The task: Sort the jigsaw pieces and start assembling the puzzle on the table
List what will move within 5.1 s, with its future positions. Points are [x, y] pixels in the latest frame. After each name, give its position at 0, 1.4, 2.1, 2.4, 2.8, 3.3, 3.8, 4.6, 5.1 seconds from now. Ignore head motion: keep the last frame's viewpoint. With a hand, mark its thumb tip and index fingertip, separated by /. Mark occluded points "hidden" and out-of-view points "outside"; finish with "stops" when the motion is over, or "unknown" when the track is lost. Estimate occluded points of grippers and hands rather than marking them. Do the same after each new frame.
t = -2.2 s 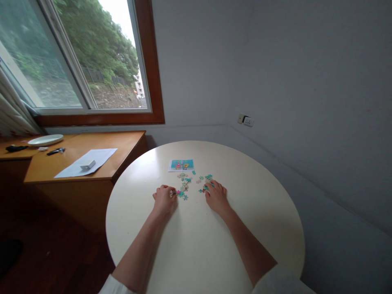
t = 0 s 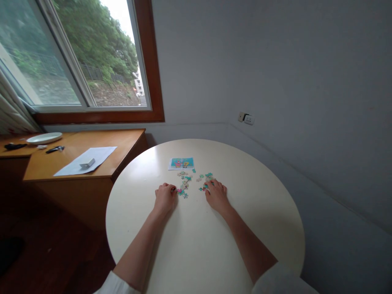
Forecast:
multicolored jigsaw piece: [173, 189] [184, 187] [186, 188] [185, 191] [188, 194] stops
left hand: [174, 190]/[176, 189] [185, 183]/[185, 187] [187, 188]/[187, 188] [191, 193]/[189, 188] [193, 193]/[187, 191] [192, 193]/[190, 191] [193, 194]/[189, 191] [191, 197]/[190, 191] [192, 197]/[192, 190]
right hand: [208, 190]/[205, 185] [193, 189]/[193, 189] [196, 187]/[197, 189] [196, 188]/[194, 187] stops

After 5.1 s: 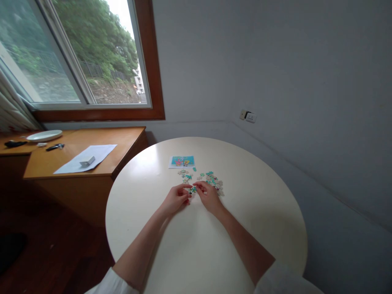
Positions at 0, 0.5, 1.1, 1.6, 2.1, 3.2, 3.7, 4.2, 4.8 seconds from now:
multicolored jigsaw piece: [190, 193] [191, 193] [190, 193] [189, 193] [189, 192] [190, 193] [189, 190] [181, 190] [182, 190]
left hand: [192, 196]/[193, 189] [193, 196]/[195, 189] [194, 194]/[194, 188] [194, 195]/[194, 189] [192, 192]/[192, 188] [194, 189]/[189, 195] [193, 190]/[188, 192] [179, 186]/[178, 191] [180, 188]/[179, 193]
right hand: [197, 187]/[192, 186] [195, 188]/[193, 183] [194, 189]/[191, 184] [193, 188]/[191, 184] [191, 189]/[190, 187] [193, 189]/[191, 192] [196, 186]/[195, 189] [200, 189]/[199, 194] [194, 194]/[199, 198]

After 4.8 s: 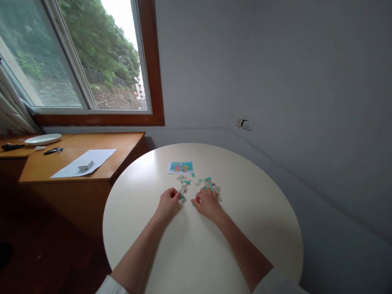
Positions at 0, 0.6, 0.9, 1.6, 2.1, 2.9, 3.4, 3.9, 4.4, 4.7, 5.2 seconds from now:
right hand: [193, 200]/[197, 204] [193, 201]/[197, 202] [192, 200]/[195, 203] [196, 193]/[194, 195] [193, 194]/[196, 197] [200, 196]/[197, 195] [200, 197]/[196, 195] [201, 197]/[196, 196] [201, 199]/[197, 197] [199, 199]/[198, 201] [199, 195]/[205, 184]

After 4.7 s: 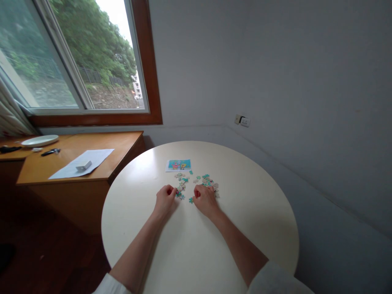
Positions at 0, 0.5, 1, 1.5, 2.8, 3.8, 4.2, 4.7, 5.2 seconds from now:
left hand: [176, 188]/[174, 195] [174, 187]/[172, 195] [184, 195]/[185, 189] [187, 185]/[184, 176] [183, 179]/[187, 179] [189, 187]/[194, 180] [189, 186]/[193, 180] [189, 185]/[192, 185] [188, 185]/[190, 187]
right hand: [197, 196]/[196, 197] [197, 191]/[203, 181] [199, 190]/[195, 186] [197, 183]/[199, 174] [190, 186]/[190, 179] [199, 185]/[191, 181] [197, 182]/[190, 181] stops

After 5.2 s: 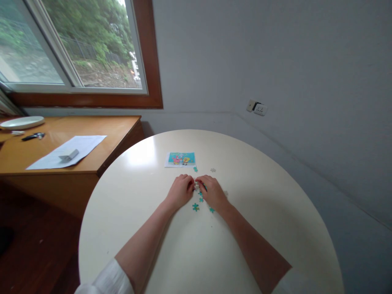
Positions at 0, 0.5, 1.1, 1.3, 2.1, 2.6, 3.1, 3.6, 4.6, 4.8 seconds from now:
left hand: [191, 185]/[194, 188] [189, 183]/[192, 185] [184, 176]/[183, 177] [184, 176]/[183, 177] [182, 178]/[183, 177] [182, 179]/[184, 179] stops
right hand: [200, 182]/[195, 182] [202, 181]/[198, 180] [196, 187]/[201, 183] [199, 185]/[200, 184] [208, 181]/[199, 178] [203, 180]/[207, 169] [201, 183]/[198, 183] [204, 178]/[201, 178] [214, 172]/[208, 175] [211, 172]/[207, 173]

